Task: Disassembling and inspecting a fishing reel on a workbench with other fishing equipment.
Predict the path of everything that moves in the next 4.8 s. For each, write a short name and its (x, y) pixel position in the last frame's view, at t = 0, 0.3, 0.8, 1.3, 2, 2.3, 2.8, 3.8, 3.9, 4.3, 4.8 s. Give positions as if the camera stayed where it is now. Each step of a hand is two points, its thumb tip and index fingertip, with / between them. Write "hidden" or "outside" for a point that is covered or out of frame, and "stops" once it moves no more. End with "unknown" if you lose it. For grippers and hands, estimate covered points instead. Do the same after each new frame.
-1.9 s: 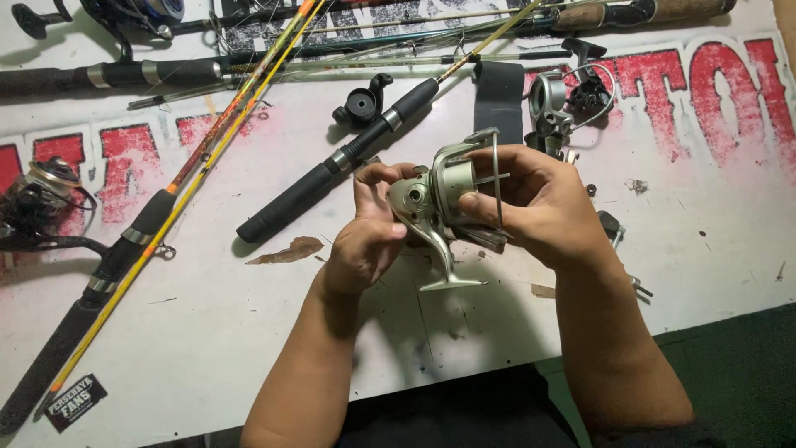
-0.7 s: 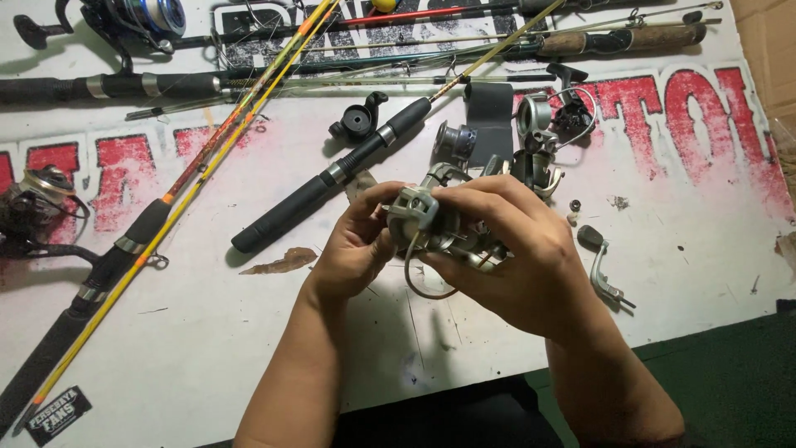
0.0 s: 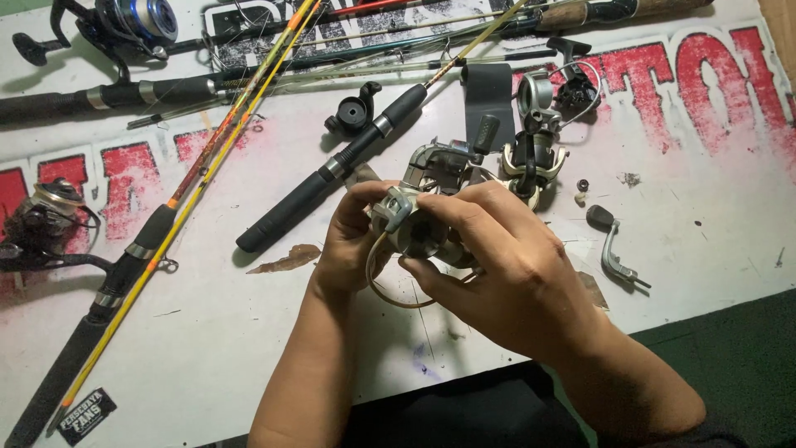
silver spinning reel with gold bail wire: (413, 221) (413, 219) (409, 220) (409, 221) (409, 219) (407, 218) (408, 218) (392, 224) (394, 225) (395, 221) (399, 216)
left hand: (388, 225)/(389, 194) (383, 222)/(397, 187) (399, 224)/(399, 188) (385, 221)/(399, 186) (390, 225)/(398, 186) (395, 227)/(389, 188) (398, 241)/(389, 192) (393, 219)/(398, 191) (394, 216)/(401, 190) (393, 213)/(405, 169) (369, 225)/(412, 177)
right hand: (408, 260)/(421, 198) (419, 250)/(419, 192) (418, 250)/(414, 200) (414, 248)/(413, 199) (409, 253)/(418, 197) (406, 255)/(416, 196) (405, 253)/(420, 197) (411, 255)/(396, 200) (409, 254)/(398, 202) (399, 253)/(400, 200) (399, 251)/(404, 189)

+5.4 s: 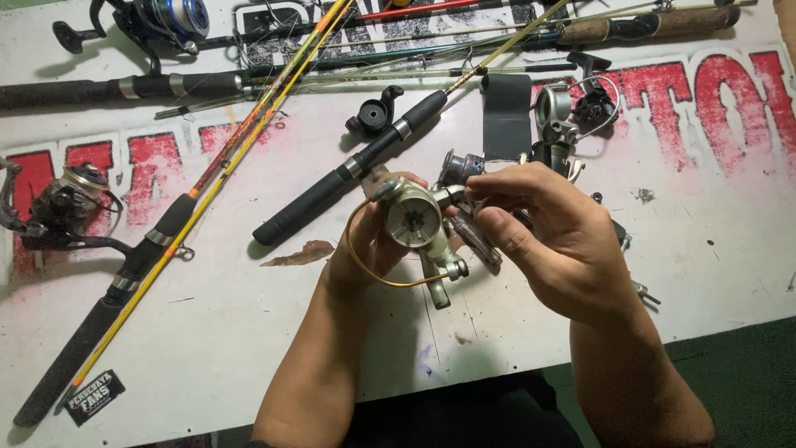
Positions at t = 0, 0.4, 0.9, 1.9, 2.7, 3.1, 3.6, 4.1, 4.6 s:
silver spinning reel with gold bail wire: (414, 220) (422, 226) (424, 224) (447, 203) (427, 221) (413, 225) (406, 228) stops
left hand: (376, 205)/(424, 189) (394, 211)/(430, 193) (393, 200)/(426, 192) (413, 206)/(428, 163) (389, 207)/(429, 165) (391, 182)/(426, 179) (393, 190)/(425, 187) (385, 190)/(413, 193) (380, 188)/(412, 192)
right hand: (489, 218)/(475, 181) (452, 240)/(445, 209) (450, 245)/(446, 207) (467, 239)/(472, 177) (436, 244)/(435, 201) (416, 246)/(417, 208) (407, 251)/(410, 208) stops

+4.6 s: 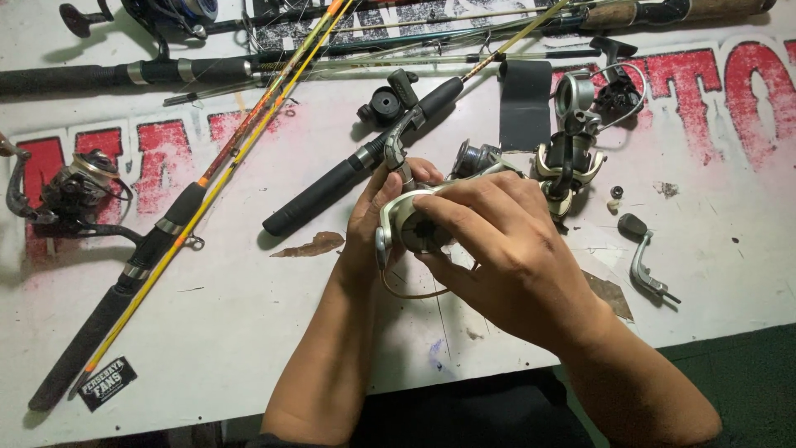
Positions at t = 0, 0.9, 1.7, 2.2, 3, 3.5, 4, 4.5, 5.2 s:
silver spinning reel with gold bail wire: (413, 220) (419, 215) (421, 213) (410, 210) (421, 202) (431, 208) (425, 206) stops
left hand: (392, 176)/(424, 182) (388, 178)/(418, 183) (383, 190)/(422, 181) (382, 189)/(406, 177) (392, 209)/(397, 174) (397, 228)/(420, 144) (390, 200)/(406, 151) (380, 193)/(386, 150) (384, 198)/(410, 148)
right hand: (421, 239)/(417, 200) (422, 233)/(427, 195) (417, 233)/(430, 198) (423, 249)/(427, 187) (444, 244)/(467, 149) (427, 246)/(476, 144) (421, 247)/(469, 156) (416, 237)/(444, 190) (425, 230)/(438, 184)

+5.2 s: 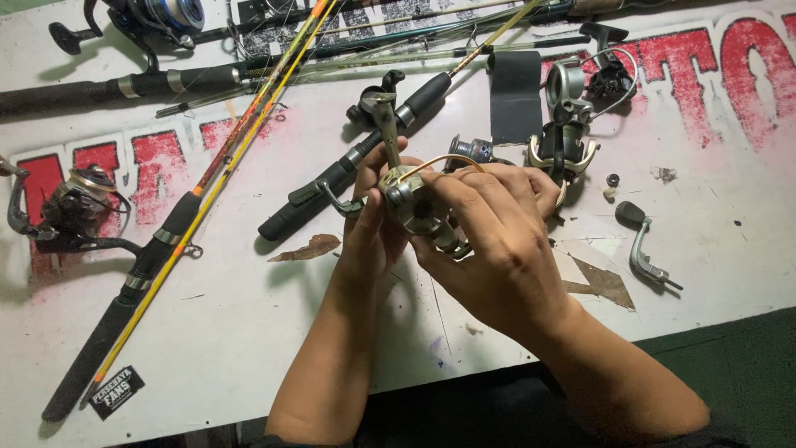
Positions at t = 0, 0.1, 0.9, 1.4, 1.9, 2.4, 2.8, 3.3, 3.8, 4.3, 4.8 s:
silver spinning reel with gold bail wire: (413, 204) (414, 203) (441, 177) (453, 186) (449, 201) (450, 198) (448, 192) (445, 185) (415, 173) (422, 190) (428, 209)
left hand: (373, 194)/(400, 142) (372, 193)/(401, 144) (421, 204)/(416, 134) (447, 231)/(423, 159) (443, 230)/(438, 171) (440, 216)/(433, 182) (428, 211)/(420, 153) (439, 212)/(419, 148) (402, 192)/(400, 134) (398, 205)/(412, 140) (402, 223)/(438, 151)
right hand: (415, 225)/(425, 177) (417, 216)/(426, 182) (467, 207)/(478, 142) (493, 214)/(495, 146) (473, 232)/(477, 184) (476, 227)/(476, 182) (472, 204)/(473, 178) (505, 157)/(496, 166) (486, 200)/(478, 150) (474, 236)/(482, 168) (443, 243)/(442, 199)

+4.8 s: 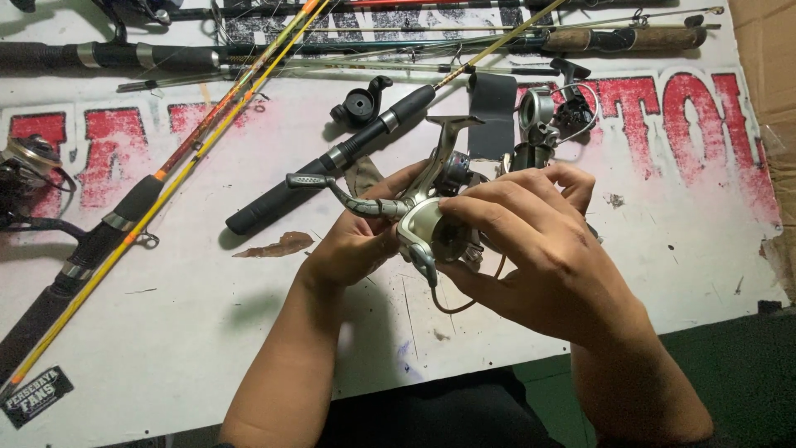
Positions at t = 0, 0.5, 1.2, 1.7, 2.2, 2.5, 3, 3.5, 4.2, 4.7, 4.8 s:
silver spinning reel with gold bail wire: (427, 220) (400, 217) (399, 216) (401, 213) (397, 212) (400, 212) (404, 214) (407, 214) (432, 200) stops
left hand: (401, 232)/(434, 165) (363, 199)/(403, 149) (358, 202)/(394, 160) (362, 199)/(392, 160) (365, 194)/(389, 152) (369, 196)/(390, 154) (363, 202)/(391, 156) (370, 204)/(401, 156) (417, 215)/(421, 167) (423, 225)/(427, 172) (425, 225)/(427, 174)
right hand: (442, 255)/(447, 211) (393, 257)/(419, 200) (392, 254)/(424, 201) (396, 248)/(428, 198) (411, 246)/(435, 198) (403, 246)/(432, 195) (400, 250)/(430, 199) (405, 248)/(433, 195) (462, 233)/(455, 174) stops

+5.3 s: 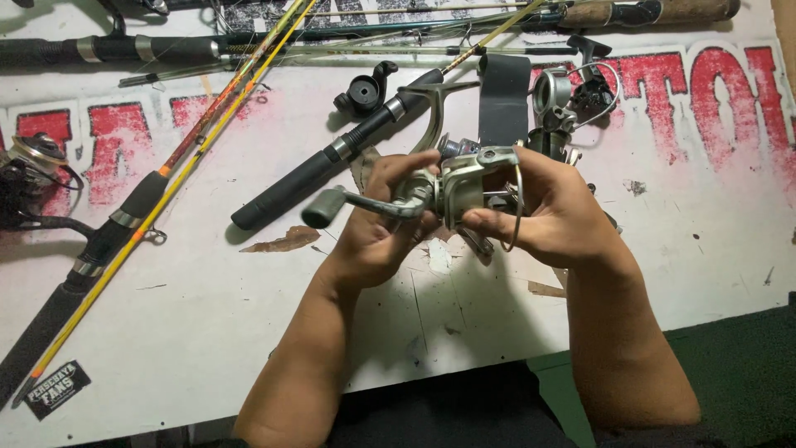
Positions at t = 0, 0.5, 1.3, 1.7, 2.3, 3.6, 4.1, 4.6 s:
silver spinning reel with gold bail wire: (443, 190) (421, 211) (416, 223) (415, 224) (411, 223) (416, 213) (431, 213) (430, 229)
left hand: (437, 218)/(435, 156) (392, 220)/(403, 173) (386, 225)/(403, 181) (378, 226)/(403, 182) (379, 219)/(405, 180) (371, 207)/(406, 169) (421, 236)/(388, 140) (424, 252)/(396, 186)
right hand: (464, 226)/(463, 174) (409, 249)/(439, 186) (411, 245)/(426, 205) (407, 246)/(419, 206) (406, 243)/(418, 203) (418, 237)/(421, 194) (468, 240)/(474, 192) (467, 271)/(473, 208)

